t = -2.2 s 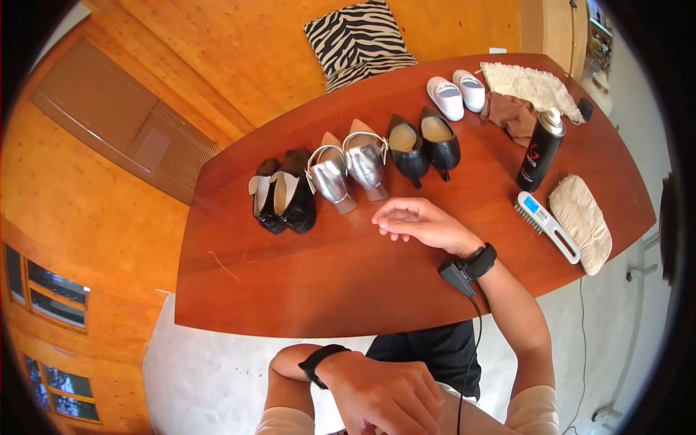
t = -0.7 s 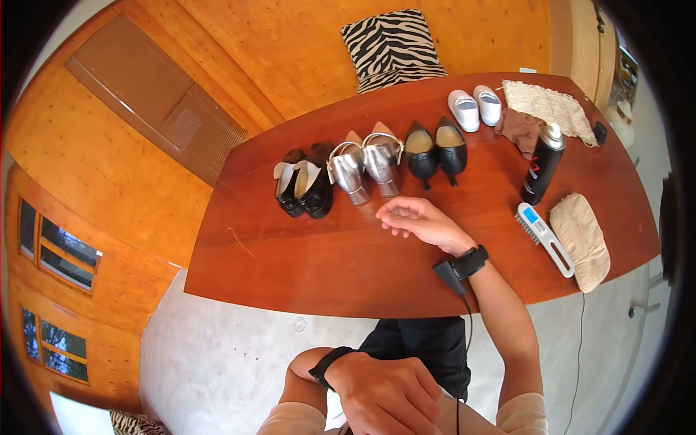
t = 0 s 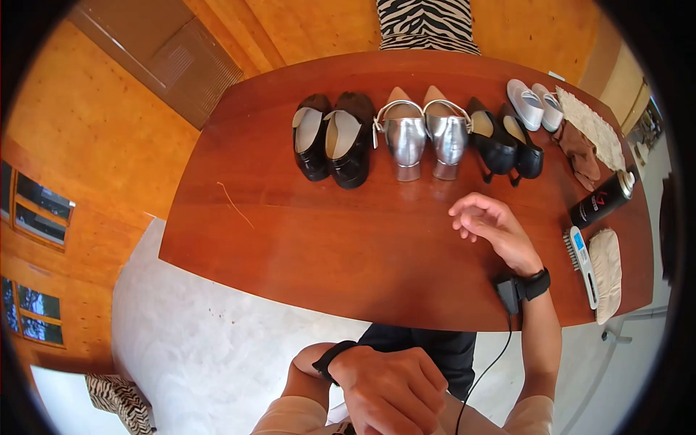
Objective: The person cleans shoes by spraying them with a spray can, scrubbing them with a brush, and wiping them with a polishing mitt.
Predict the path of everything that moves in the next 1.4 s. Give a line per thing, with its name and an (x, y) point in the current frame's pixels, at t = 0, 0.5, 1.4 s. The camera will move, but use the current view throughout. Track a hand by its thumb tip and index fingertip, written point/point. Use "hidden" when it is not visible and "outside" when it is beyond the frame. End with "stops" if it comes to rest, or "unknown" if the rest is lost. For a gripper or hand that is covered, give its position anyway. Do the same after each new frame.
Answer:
white and blue shoe brush: (582, 265) (582, 265) (577, 250)
left hand: outside (437, 198)/(407, 210) (406, 175)/(390, 189)
right hand: (462, 217)/(454, 216) (468, 217)/(471, 225) (573, 267)/(581, 256)

